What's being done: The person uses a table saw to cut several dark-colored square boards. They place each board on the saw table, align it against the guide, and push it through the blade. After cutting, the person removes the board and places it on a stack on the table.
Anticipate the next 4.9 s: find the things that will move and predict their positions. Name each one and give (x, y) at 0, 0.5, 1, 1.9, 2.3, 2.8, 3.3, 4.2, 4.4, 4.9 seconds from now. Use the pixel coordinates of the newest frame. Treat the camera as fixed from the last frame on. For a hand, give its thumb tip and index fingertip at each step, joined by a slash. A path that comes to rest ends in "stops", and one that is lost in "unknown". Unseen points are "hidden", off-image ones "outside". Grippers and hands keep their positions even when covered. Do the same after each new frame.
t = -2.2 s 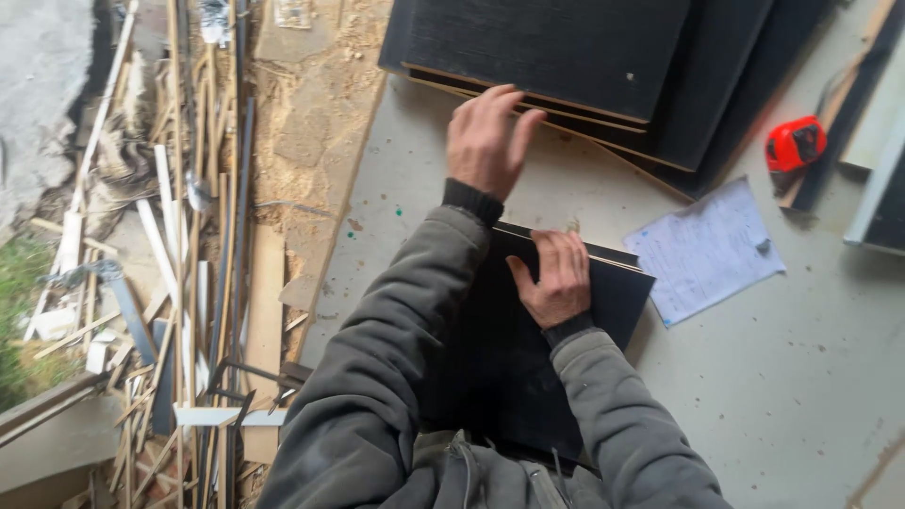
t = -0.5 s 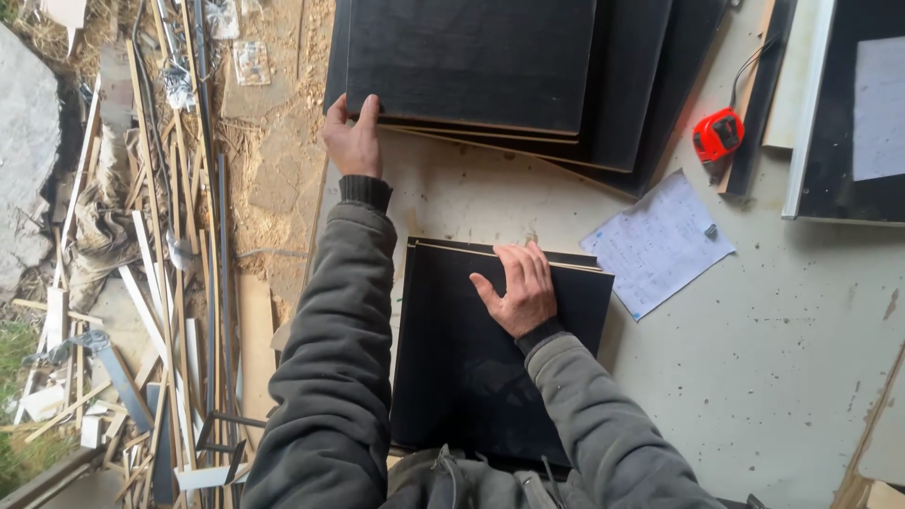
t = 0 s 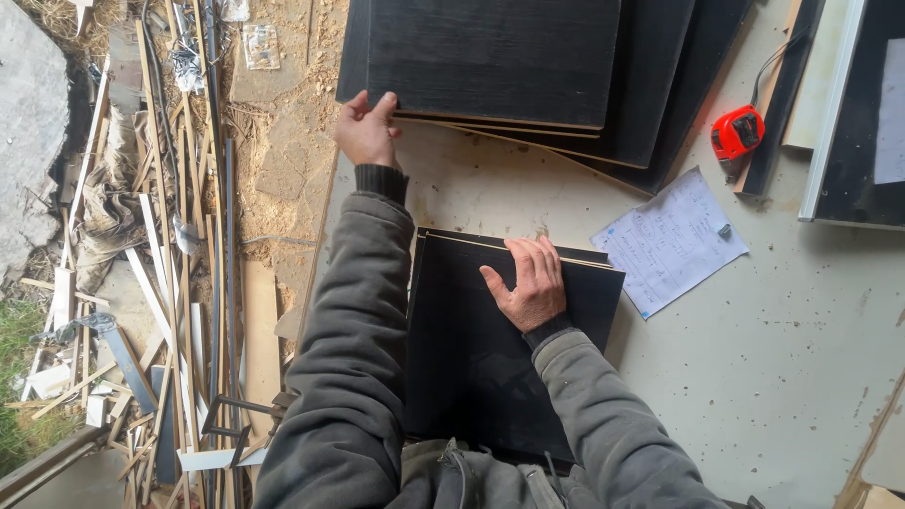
pair of square black boards: (492, 54) (510, 52) (510, 47) (478, 78) (475, 75) (501, 38) stops
left hand: (391, 95)/(368, 89) (404, 99)/(413, 111) (415, 85)/(432, 97) (405, 127)/(418, 129) (367, 144)/(385, 143) (413, 290)/(416, 284) (633, 453)/(628, 447) (727, 504)/(718, 492) (711, 467)/(713, 442) (714, 466)/(722, 408)
right hand: (484, 268)/(510, 241) (483, 257)/(509, 231) (481, 255)/(508, 230) (492, 243)/(515, 220) (493, 247)/(518, 223) (524, 293)/(549, 276) (635, 501)/(639, 494) outside outside/(736, 501) outside

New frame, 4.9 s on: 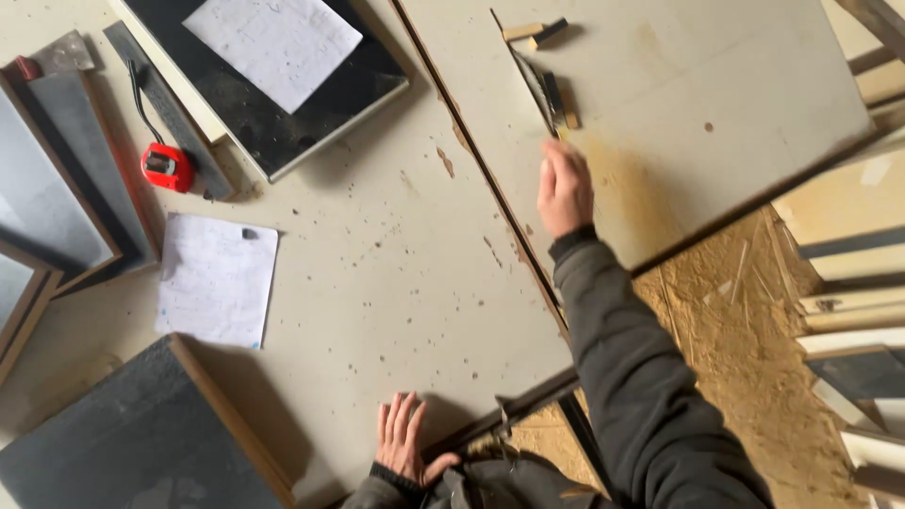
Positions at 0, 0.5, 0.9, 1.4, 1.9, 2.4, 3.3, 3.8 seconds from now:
small dark wood offcut: (553, 96) (553, 96) (564, 152) (648, 266) (656, 335) (664, 396) stops
small dark wood offcut: (549, 31) (564, 40) (603, 119) (684, 219) (703, 331) (720, 437) stops
small pale wood offcut: (570, 107) (570, 107) (570, 107) (570, 107) (570, 107) (657, 142) (708, 239) (606, 279)
left hand: (459, 460)/(418, 404) (441, 471)/(403, 423) (442, 467)/(401, 414) (460, 448)/(416, 405) (464, 446)/(420, 406) (463, 446)/(417, 406) (466, 438)/(421, 404) (469, 436)/(420, 411)
right hand: (547, 163)/(545, 147) (541, 81)/(523, 57) (577, 145)/(561, 121) (655, 246)/(624, 221) (615, 245)/(610, 232) (642, 151)/(644, 142) (691, 234)/(685, 232) (582, 264)/(581, 262)

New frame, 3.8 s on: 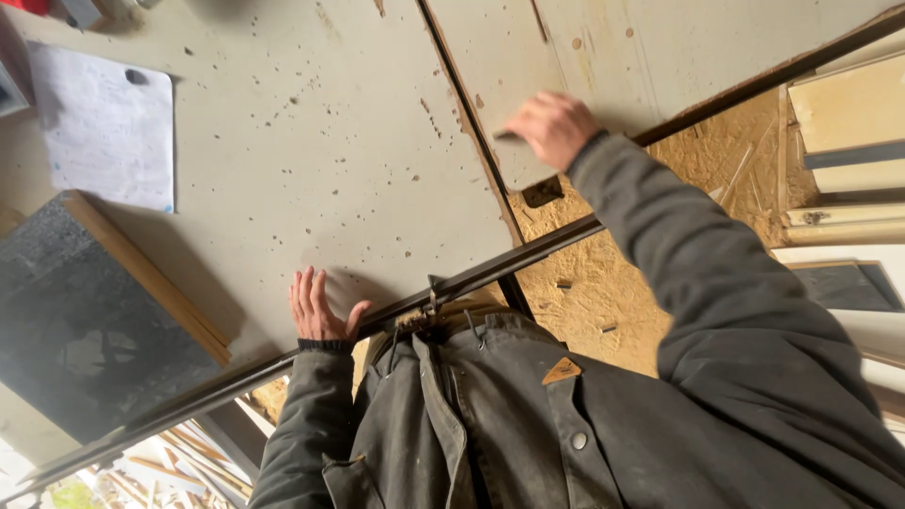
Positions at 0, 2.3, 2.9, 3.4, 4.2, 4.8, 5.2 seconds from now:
left hand: (370, 300)/(319, 271) (360, 451)/(319, 447) outside (108, 499)/(77, 504) outside outside outside
right hand: (507, 133)/(507, 130) (575, 358)/(574, 343) (481, 405)/(498, 397) (324, 411)/(340, 405) (262, 362)/(278, 365) (257, 355)/(272, 357) (254, 362)/(271, 364)

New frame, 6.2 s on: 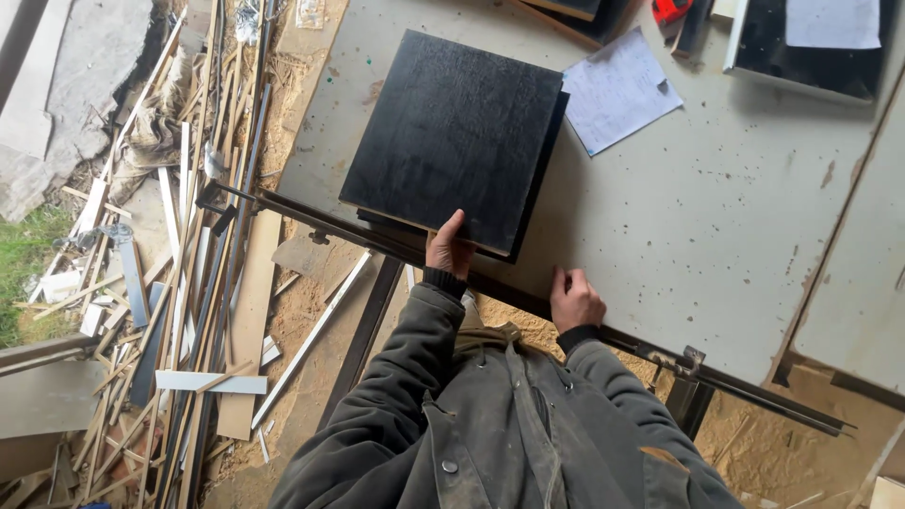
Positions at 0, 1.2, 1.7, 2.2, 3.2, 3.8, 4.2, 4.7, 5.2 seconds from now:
pair of square black boards: (452, 139) (837, 234) stops
metal saw guide fence: (526, 301) (526, 301) (526, 301) (526, 301) (526, 301) (526, 301) (620, 254) (608, 226) (612, 225)
left hand: (457, 215)/(467, 209) (547, 349)/(533, 335) (619, 324)/(607, 310) (597, 321)/(589, 309) (609, 325)/(604, 320) (588, 195)/(584, 205) (620, 188)/(620, 196) (587, 183)/(593, 187) (550, 191)/(554, 197)
right hand: (558, 269)/(566, 280) (650, 387)/(642, 386) (591, 424)/(580, 427) (529, 413)/(527, 408) (662, 463)/(657, 472) (659, 465)/(685, 469) (641, 463)/(678, 469) (640, 470)/(673, 474) (637, 474)/(670, 477)

